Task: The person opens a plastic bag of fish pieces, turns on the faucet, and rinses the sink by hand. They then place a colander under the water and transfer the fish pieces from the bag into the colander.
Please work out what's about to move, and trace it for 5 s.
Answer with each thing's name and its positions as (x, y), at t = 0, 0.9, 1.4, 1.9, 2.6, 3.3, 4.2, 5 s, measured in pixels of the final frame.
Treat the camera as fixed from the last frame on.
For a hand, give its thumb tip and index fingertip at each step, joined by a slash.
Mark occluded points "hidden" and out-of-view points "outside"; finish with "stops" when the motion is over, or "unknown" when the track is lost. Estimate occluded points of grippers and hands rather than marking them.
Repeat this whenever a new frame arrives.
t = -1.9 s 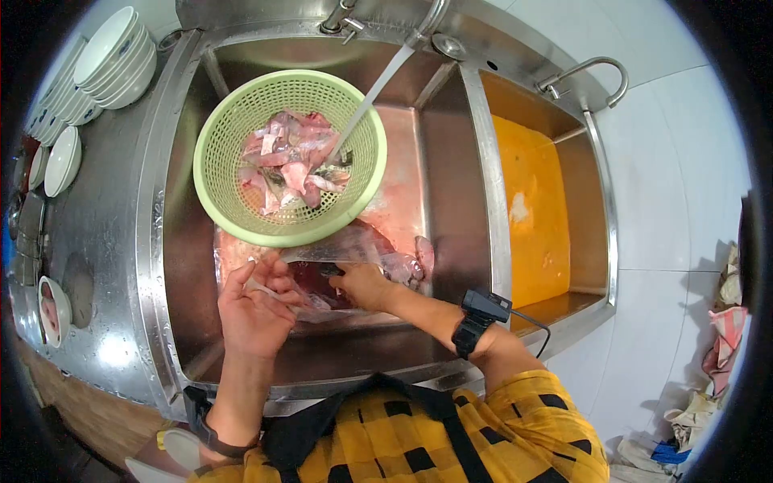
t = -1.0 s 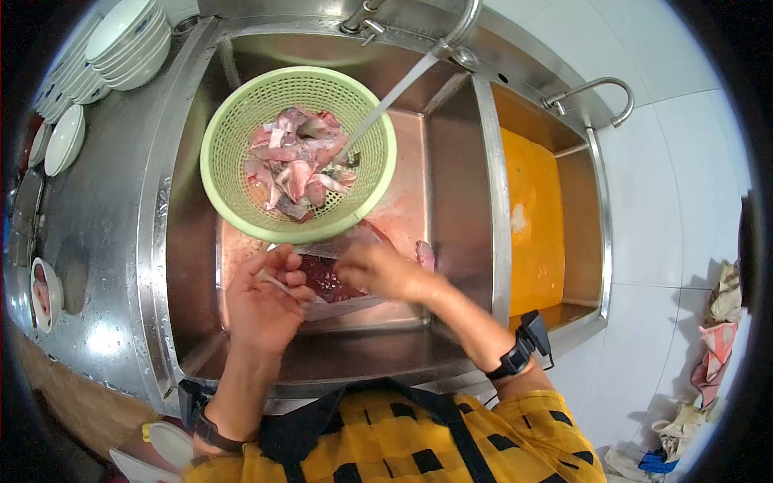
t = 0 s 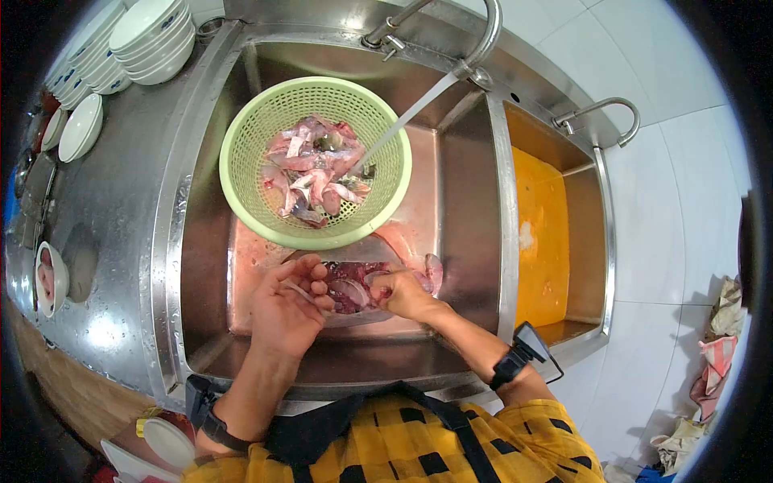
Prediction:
clear plastic bag: (355, 285) (368, 279) (367, 279) (359, 277) (365, 274) (362, 266) (346, 268) (344, 279)
handful of fish pieces: (379, 290) (334, 181) hidden hidden hidden hidden hidden hidden
handful of fish pieces: (430, 274) (421, 270) (432, 258) (398, 250) (452, 218) (319, 181) hidden hidden
left hand: (291, 264)/(313, 258) (280, 254)/(302, 250) (281, 256)/(302, 252) (286, 258)/(306, 252) (272, 254)/(294, 247) (280, 257)/(306, 251) (264, 252)/(289, 245) (272, 255)/(296, 248)
right hand: (385, 301)/(376, 294) (415, 284)/(418, 263) (430, 260)/(436, 245) (390, 255)/(399, 248) (459, 228)/(448, 219) (329, 295)/(328, 293) (348, 306)/(333, 279) (355, 293)/(353, 271)

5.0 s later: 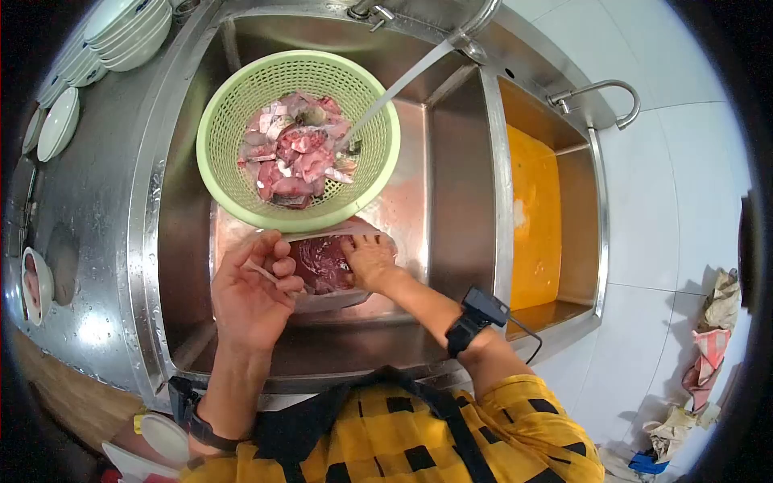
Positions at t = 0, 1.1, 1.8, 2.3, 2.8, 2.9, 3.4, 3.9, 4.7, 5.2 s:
clear plastic bag: (329, 266) (332, 259) (350, 247) (334, 259) (331, 268) (334, 268) (346, 244) (335, 255) stops
handful of fish pieces: hidden hidden hidden (331, 283) (374, 221) (369, 178) (310, 135) (310, 135) hidden hidden
handful of fish pieces: hidden hidden hidden hidden hidden hidden hidden (317, 276) (326, 154) (334, 152)
right hand: (342, 276)/(339, 253) (341, 159)/(335, 155) (290, 279)/(286, 247) (345, 293)/(330, 276) (367, 207)/(368, 192) (358, 155)/(359, 141) (283, 282)/(284, 269) (312, 299)/(299, 283) (333, 177)/(339, 171) (286, 297)/(274, 282)

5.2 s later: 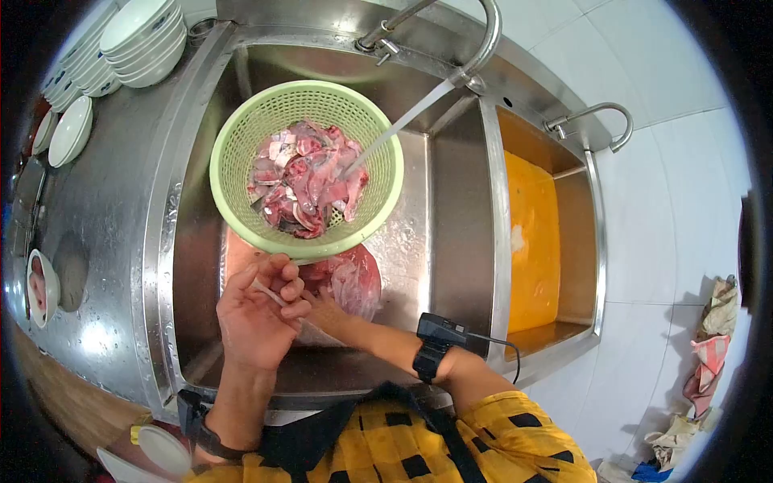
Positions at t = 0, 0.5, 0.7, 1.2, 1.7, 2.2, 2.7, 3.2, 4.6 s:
clear plastic bag: (342, 283) (353, 299) (358, 301) (355, 302) (341, 291) (336, 299) (346, 298) (331, 285) (345, 291)
handful of fish pieces: hidden (345, 317) (351, 318) (361, 197) (330, 182) hidden hidden hidden hidden
handful of fish pieces: hidden hidden hidden hidden hidden (349, 286) (378, 197) (314, 142) hidden
left hand: (254, 266)/(282, 259) (265, 268)/(295, 263) (273, 268)/(300, 265) (275, 270)/(304, 266) (264, 268)/(296, 261) (259, 267)/(290, 259) (264, 266)/(294, 258) (254, 264)/(284, 257) (255, 265)/(283, 255)
right hand: (293, 319)/(282, 304) (347, 341)/(336, 335) (351, 337)/(341, 332) (378, 195)/(380, 174) (334, 298)/(335, 269) (364, 306)/(361, 286) (375, 194)/(372, 192) (326, 305)/(321, 275) (405, 278)/(405, 271)

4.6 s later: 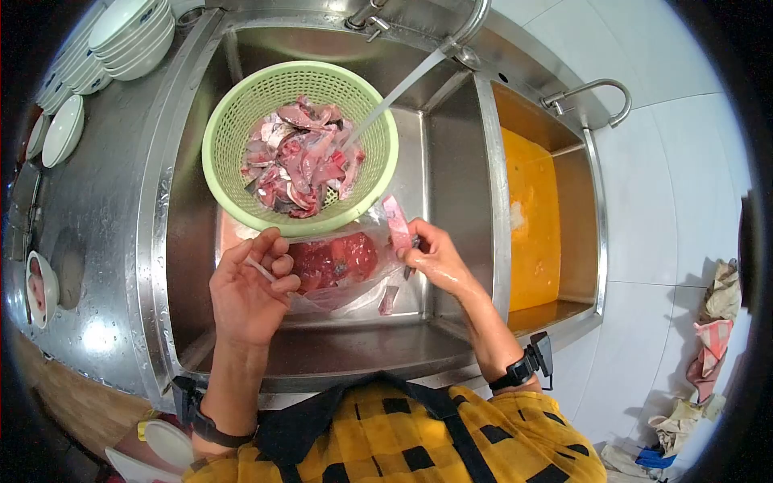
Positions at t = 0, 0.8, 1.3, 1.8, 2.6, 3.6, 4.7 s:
clear plastic bag: (338, 264) (348, 253) (332, 257) (334, 268) (324, 269) (322, 266) (325, 281)
handful of fish pieces: hidden hidden (314, 268) (323, 153) (294, 161) hidden hidden
small fish piece: (389, 299) (389, 299) (389, 299) (389, 299) (387, 282) hidden hidden
right hand: (401, 253)/(402, 246) (298, 281)/(294, 240) (301, 300)/(293, 290) (345, 161)/(336, 152) (390, 292)/(386, 283) (353, 278)/(350, 256) (359, 267)/(346, 258)

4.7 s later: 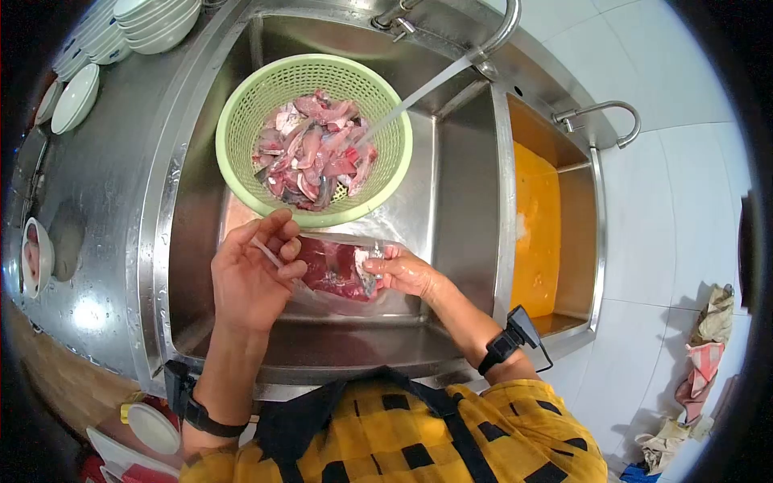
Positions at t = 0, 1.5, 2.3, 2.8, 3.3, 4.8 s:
clear plastic bag: (338, 270) (325, 254) (340, 247) (312, 249) (319, 255) (307, 255)
left hand: (251, 223)/(284, 212) (246, 220)/(281, 208) (252, 222)/(288, 211) (217, 216)/(253, 200) (222, 215)/(255, 202) (226, 218)/(258, 206)
right hand: (367, 263)/(354, 253) (335, 272)/(330, 265) (269, 270)/(255, 264) (314, 270)/(307, 257) (341, 251)/(328, 242) (304, 260)/(312, 258)

